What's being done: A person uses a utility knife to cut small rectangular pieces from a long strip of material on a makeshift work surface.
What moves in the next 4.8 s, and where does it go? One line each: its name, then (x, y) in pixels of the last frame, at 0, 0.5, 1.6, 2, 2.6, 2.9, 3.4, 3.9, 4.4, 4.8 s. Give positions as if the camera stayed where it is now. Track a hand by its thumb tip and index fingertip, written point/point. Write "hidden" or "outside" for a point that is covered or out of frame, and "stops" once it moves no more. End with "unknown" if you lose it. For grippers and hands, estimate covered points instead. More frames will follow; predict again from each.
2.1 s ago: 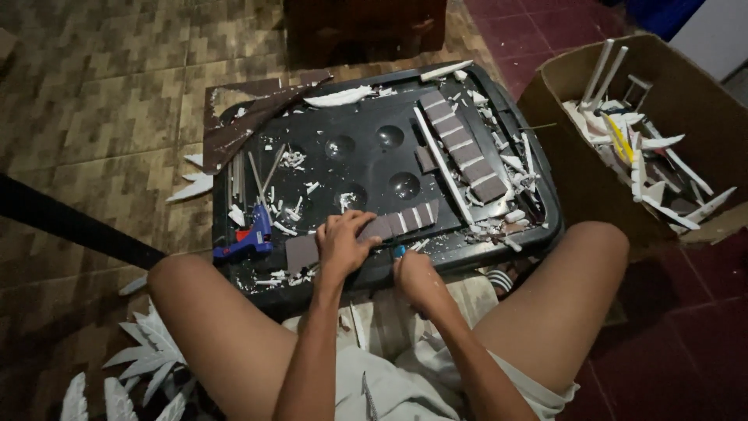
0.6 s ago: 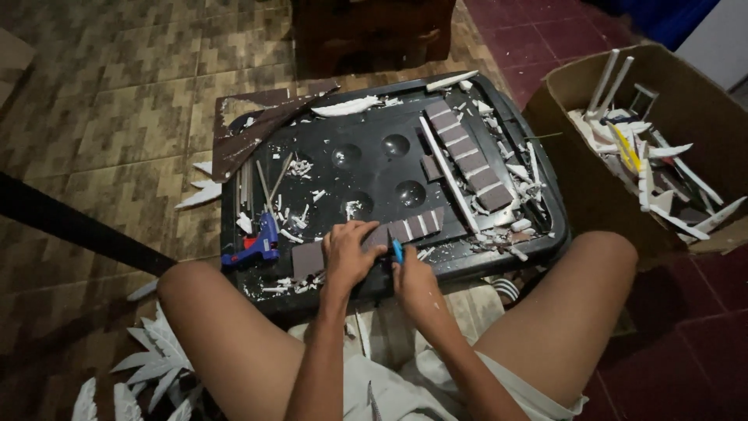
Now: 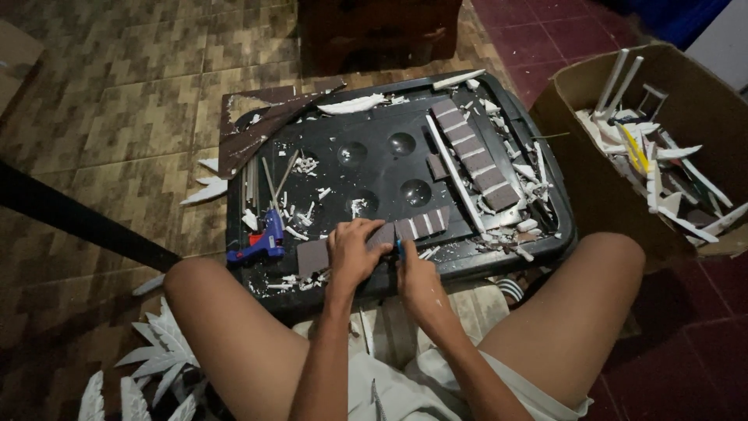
blue utility knife: (400, 248) (400, 249) (395, 246) (395, 239) (398, 242) (402, 246) (404, 249) (407, 254) stops
right hand: (403, 265)/(399, 247) (401, 262)/(399, 247) (398, 259)/(395, 250) (395, 250)/(397, 247) (400, 251)/(403, 245) (402, 256)/(405, 248) (403, 258)/(406, 251) (407, 270)/(409, 261) stops

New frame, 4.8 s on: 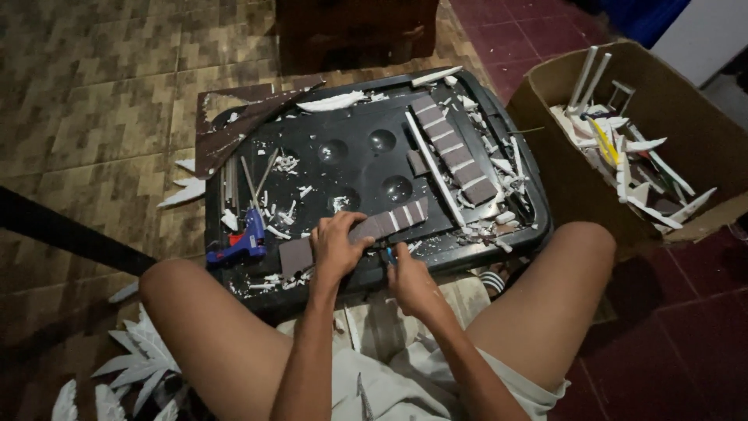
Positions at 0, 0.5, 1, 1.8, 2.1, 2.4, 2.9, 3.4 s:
blue utility knife: (390, 254) (411, 258) (391, 235) (399, 248) (399, 253) (393, 253) (395, 261) (429, 206)
left hand: (374, 241)/(366, 220) (374, 240)/(364, 220) (372, 240)/(365, 219) (372, 239)/(365, 220) (373, 238)/(364, 219) (373, 239)/(365, 220) (373, 239)/(364, 220) (339, 225)/(303, 188)
right hand: (389, 268)/(389, 257) (409, 268)/(409, 259) (391, 244)/(391, 237) (396, 256)/(391, 238) (395, 266)/(390, 245) (392, 267)/(390, 250) (402, 256)/(398, 245) (431, 227)/(439, 215)

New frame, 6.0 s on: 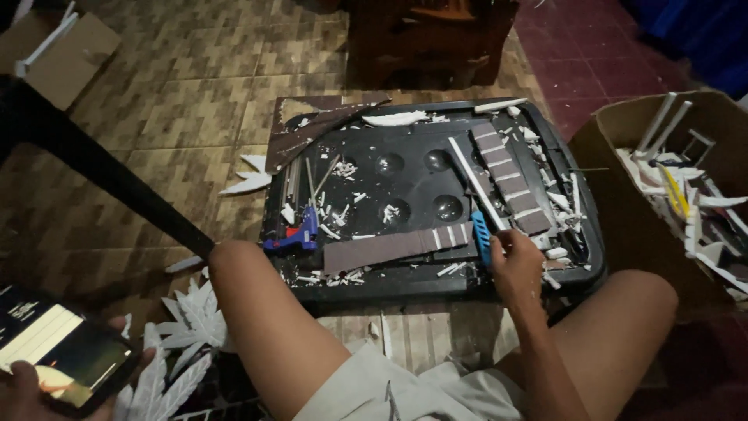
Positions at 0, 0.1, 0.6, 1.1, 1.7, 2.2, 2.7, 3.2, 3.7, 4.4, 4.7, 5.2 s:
black smartphone: (56, 349) (65, 344) (79, 331) (95, 324) (94, 321) (94, 322) (99, 319) (104, 319) (104, 320) (115, 320) stops
left hand: outside (43, 363)/(21, 315) (80, 346)/(62, 302) (111, 369)/(90, 292) (115, 364)/(71, 297) (135, 348)/(75, 302) (137, 358)/(75, 299) (138, 359)/(83, 296) (152, 353)/(85, 300) (146, 361)/(97, 298) (149, 361)/(99, 296) (144, 345)/(93, 304)

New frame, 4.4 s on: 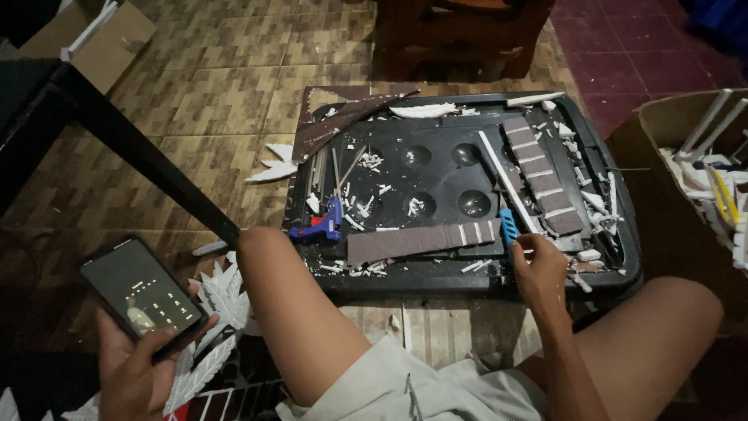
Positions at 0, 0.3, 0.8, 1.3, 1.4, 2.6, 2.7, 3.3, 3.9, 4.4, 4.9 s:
black smartphone: (144, 296) (143, 294) (141, 297) (143, 296) (144, 296) (139, 302) (145, 301) (151, 298) (162, 297) stops
left hand: (172, 337)/(127, 273) (175, 337)/(130, 272) (170, 321)/(123, 279) (175, 331)/(124, 275) (175, 330)/(130, 272) (151, 336)/(118, 285) (157, 336)/(118, 285) (156, 324)/(119, 288) (161, 314)/(132, 281) (115, 309)/(128, 281) (120, 311)/(125, 277)

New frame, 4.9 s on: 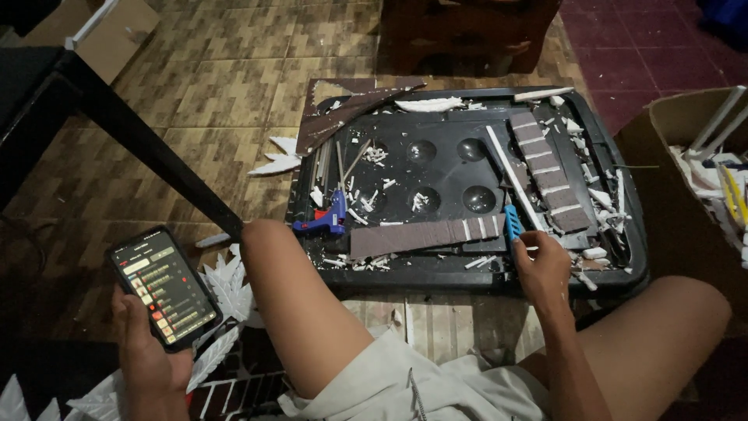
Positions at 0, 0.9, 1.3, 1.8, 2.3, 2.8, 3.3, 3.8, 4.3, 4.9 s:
black smartphone: (165, 288) (166, 286) (165, 287) (156, 291) (142, 296) (143, 296) (143, 297) (146, 294) stops
left hand: (127, 298)/(132, 266) (136, 294)/(133, 267) (146, 297)/(134, 269) (127, 301)/(121, 277) (148, 326)/(103, 279) (149, 329)/(106, 278) (149, 327)/(109, 275) (152, 327)/(106, 279) (130, 308)/(122, 276) (116, 308)/(122, 286)

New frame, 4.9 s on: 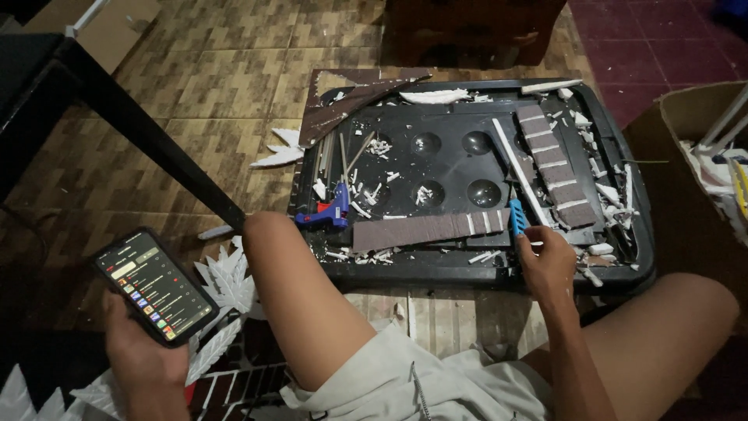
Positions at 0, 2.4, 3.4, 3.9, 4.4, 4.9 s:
blue utility knife: (518, 219) (481, 227) (474, 244) (483, 255) (488, 247) (483, 250)
long tapered brown strip with white stripes at one end: (430, 229) (430, 229) (432, 228) (436, 239) (444, 244) (438, 240)
right hand: (522, 238)/(528, 235) (484, 244)/(482, 239) (459, 249)/(464, 250) (469, 253)/(472, 252) (480, 247)/(477, 262) (472, 247)/(477, 267)

